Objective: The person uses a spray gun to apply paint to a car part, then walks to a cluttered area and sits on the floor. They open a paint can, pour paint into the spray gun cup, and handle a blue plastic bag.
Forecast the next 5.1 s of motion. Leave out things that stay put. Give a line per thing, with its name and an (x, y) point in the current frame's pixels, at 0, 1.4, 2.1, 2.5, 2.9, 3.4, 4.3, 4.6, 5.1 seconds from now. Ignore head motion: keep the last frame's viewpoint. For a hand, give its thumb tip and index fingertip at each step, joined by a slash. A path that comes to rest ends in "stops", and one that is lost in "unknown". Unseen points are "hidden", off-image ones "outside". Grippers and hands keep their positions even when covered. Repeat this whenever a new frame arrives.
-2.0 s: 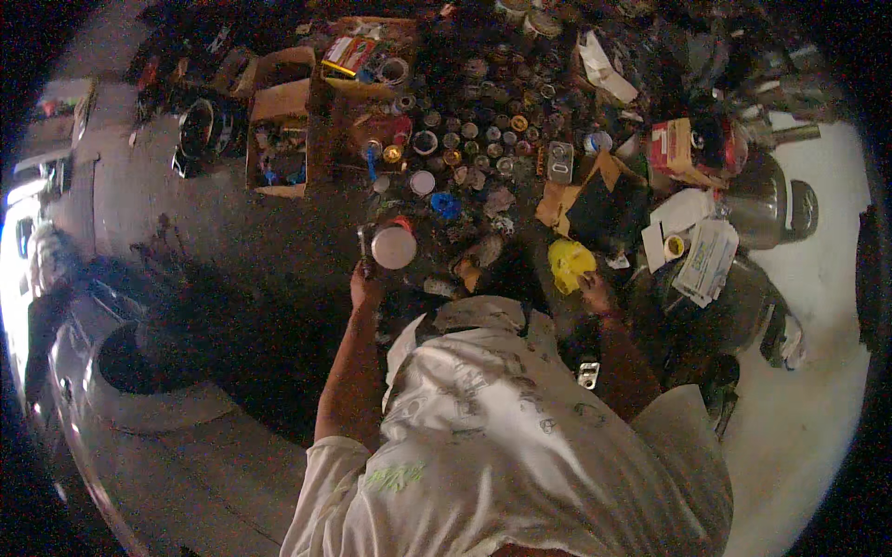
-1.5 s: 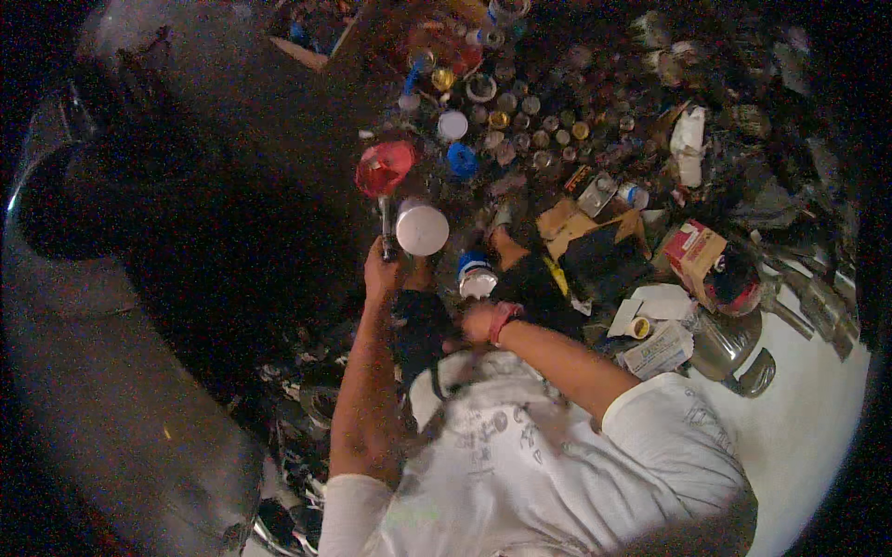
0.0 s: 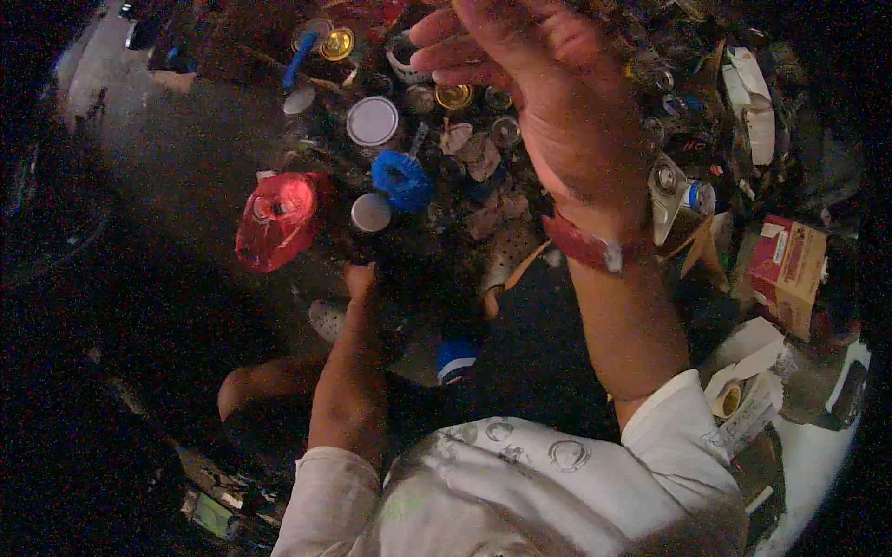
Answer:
spray gun with paint cup: (362, 235) (359, 182) (336, 199) (319, 213) (319, 213) (319, 213) (355, 183) (350, 186) (336, 178)
round white spray cup lid: (371, 212) (368, 162) (341, 182) (321, 198) (321, 198) (321, 198) (361, 166) (354, 176) (277, 153)
blue plastic bag: (401, 180) (403, 127) (333, 154) (316, 194) (368, 184) (448, 123) (442, 128) stops
left hand: (371, 261)/(352, 257) (358, 195)/(335, 200) (336, 139)/(337, 137) (302, 176)/(300, 173) (370, 200)/(367, 190) (337, 211)/(316, 214) (366, 211)/(344, 192) (360, 218)/(341, 195) (344, 213)/(328, 190)
right hand: (443, 35)/(432, 30) (397, 151)/(418, 132) (325, 191)/(333, 173) (340, 195)/(351, 184) (377, 174)/(389, 176) (460, 115)/(486, 108) (356, 187)/(365, 147) (360, 191)/(359, 155) (320, 127)/(323, 61)

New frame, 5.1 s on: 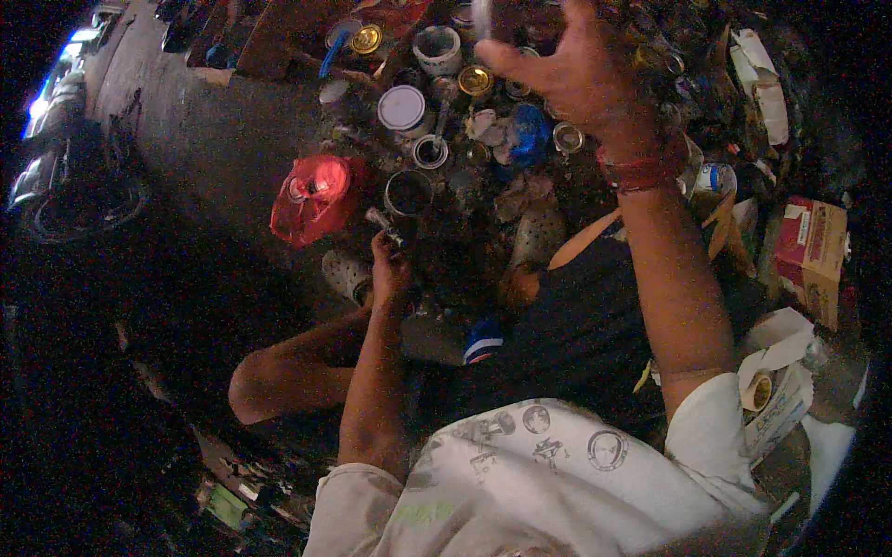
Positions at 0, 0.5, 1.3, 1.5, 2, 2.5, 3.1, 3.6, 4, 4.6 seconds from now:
spray gun with paint cup: (396, 214) (378, 238) (400, 248) (389, 250) (361, 259) (406, 320) stops
round white spray cup lid: (484, 19) (427, 30) (409, 209) (397, 215) (376, 191) stops
small round metal can: (567, 141) (567, 141) (567, 141) (567, 141) (567, 141) (574, 137) (534, 192) (439, 217) (430, 208) (454, 140)
small round metal can lid: (567, 136) (567, 136) (567, 136) (567, 136) (567, 136) (575, 133) (534, 185) (425, 213) (416, 204) (325, 90)
left hand: (405, 257)/(386, 229) (394, 265)/(369, 237) (414, 268)/(382, 254) (409, 273)/(380, 257) (371, 284)/(350, 269) (277, 367)/(247, 304) (434, 269)/(443, 206) (416, 239)/(431, 197) (410, 221)/(417, 177) (351, 107)/(321, 72)
right hand: (475, 57)/outside (420, 83)/outside (426, 222)/(406, 194) (395, 219)/(388, 210) (398, 264)/(392, 212) (544, 141)/(596, 120) (499, 202)/(555, 159) (428, 244)/(442, 171) (420, 240)/(433, 172) (456, 162)/(459, 111)

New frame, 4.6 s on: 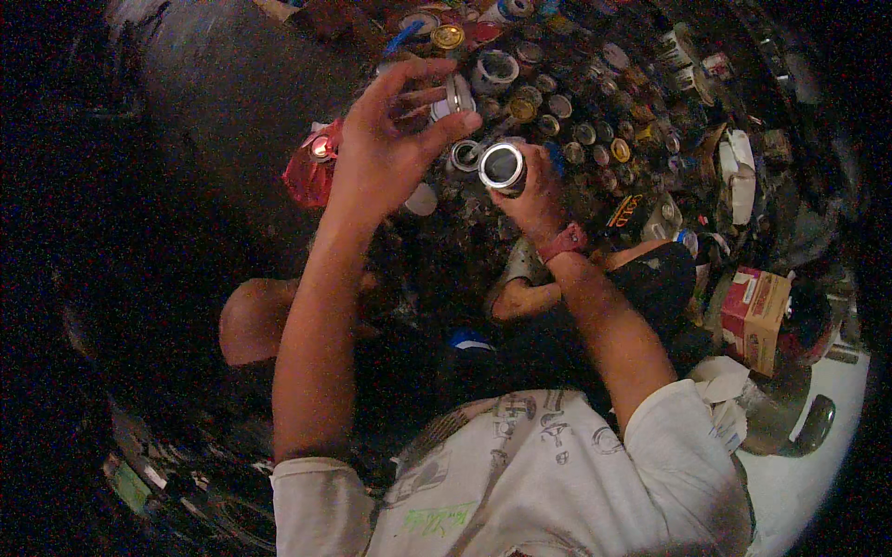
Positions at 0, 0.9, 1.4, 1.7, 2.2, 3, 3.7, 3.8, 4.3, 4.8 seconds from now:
small round metal can: (503, 170) (495, 138) stops
small round metal can lid: (459, 97) (455, 71) (448, 77) (452, 78) (448, 84) (454, 86) (460, 90) stops
left hand: (478, 125)/(450, 74) (448, 111)/(399, 100) (453, 116)/(409, 110) (445, 121)/(397, 109) (475, 108)/(451, 59) (481, 113)/(453, 64) (484, 118)/(462, 68) stops
right hand: (491, 187)/(513, 145) (500, 159)/(503, 115) (493, 154)/(496, 106) (492, 153)/(496, 106) (493, 158)/(496, 110) (489, 158)/(493, 111) (489, 159)/(495, 114) (491, 160)/(494, 114) (490, 157)/(493, 109) (489, 153)/(496, 109)

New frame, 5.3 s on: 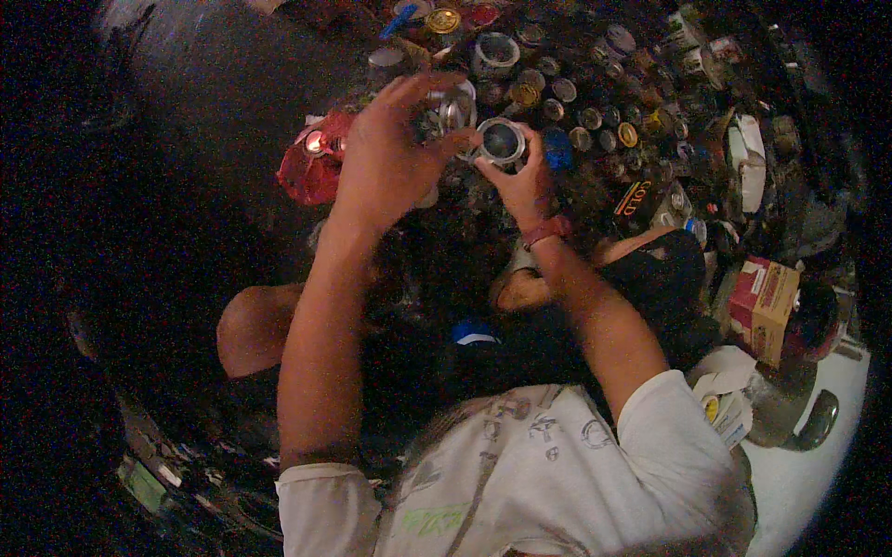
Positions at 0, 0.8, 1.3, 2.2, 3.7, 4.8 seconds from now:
small round metal can: (500, 143) (485, 207) (574, 174) (544, 168) hidden hidden
small round metal can lid: (453, 111) (485, 198) (576, 171) (545, 167) hidden hidden
black rectangular GOLD tin: (644, 203) (644, 203) (644, 203) (644, 203) (530, 165) (521, 167)
thin stirring stick: hidden (512, 127) (490, 96) (450, 147) (420, 73) (418, 78)
left hand: (470, 140)/(454, 88) (475, 218)/(493, 178) (474, 129)/(492, 95) (433, 150)/(440, 137) (429, 122)/(430, 116) (408, 121)/(424, 114)
right hand: (477, 160)/(512, 126) (469, 218)/(503, 169) (555, 165)/(591, 170) (591, 197)/(578, 206) (542, 167)/(533, 93) (512, 164)/(496, 92)

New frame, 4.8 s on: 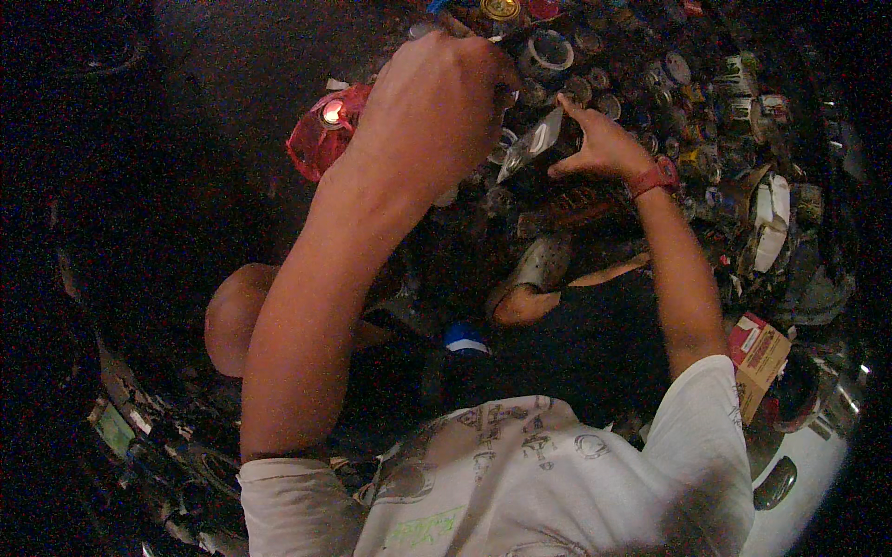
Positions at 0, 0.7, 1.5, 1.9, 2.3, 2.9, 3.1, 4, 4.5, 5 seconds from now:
black rectangular GOLD tin: (564, 177) (565, 175) (569, 196) (567, 179) (567, 172) stops
left hand: (473, 94)/(494, 91) (470, 114)/(491, 101) (502, 166)/(519, 158) (502, 130)/(507, 128) (506, 122)/(512, 124) (505, 117)/(498, 117) (505, 117)/(500, 117) (503, 113)/(493, 114) (498, 110)/(490, 112) (489, 111)/(485, 111)
right hand: (556, 172)/(557, 90) (549, 176)/(557, 93) (555, 196)/(563, 116) (553, 181)/(557, 97) (551, 175)/(555, 94) (549, 172)/(556, 95) (549, 170)/(556, 93) (549, 168)/(553, 90) stops

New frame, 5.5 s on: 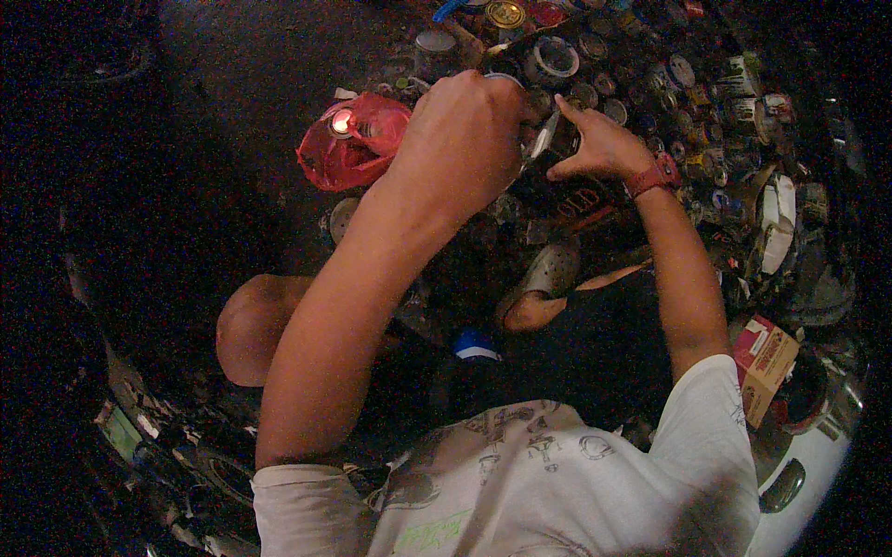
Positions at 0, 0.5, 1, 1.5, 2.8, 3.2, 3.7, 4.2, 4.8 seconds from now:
black rectangular GOLD tin: (571, 177) (570, 178) (569, 178) (579, 200) (617, 222) (696, 221) (677, 221) (674, 220) (671, 212)
thin stirring stick: hidden hidden hidden hidden (490, 192) (486, 233) (472, 239) stops
left hand: (502, 126)/(499, 127) (499, 127)/(509, 126) (504, 131)/(520, 123) (501, 170)/(524, 153) (476, 205)/(488, 193) (468, 240)/(478, 227) (461, 255)/(469, 238) (463, 253)/(468, 238) (471, 248)/(474, 237)
right hand: (557, 177)/(562, 98) (555, 177)/(559, 98) (557, 176)/(564, 96) (562, 197)/(568, 114) (643, 241)/(663, 168) (718, 248)/(755, 213) (696, 232)/(735, 195) (689, 229)/(732, 186) (688, 218)/(731, 177)

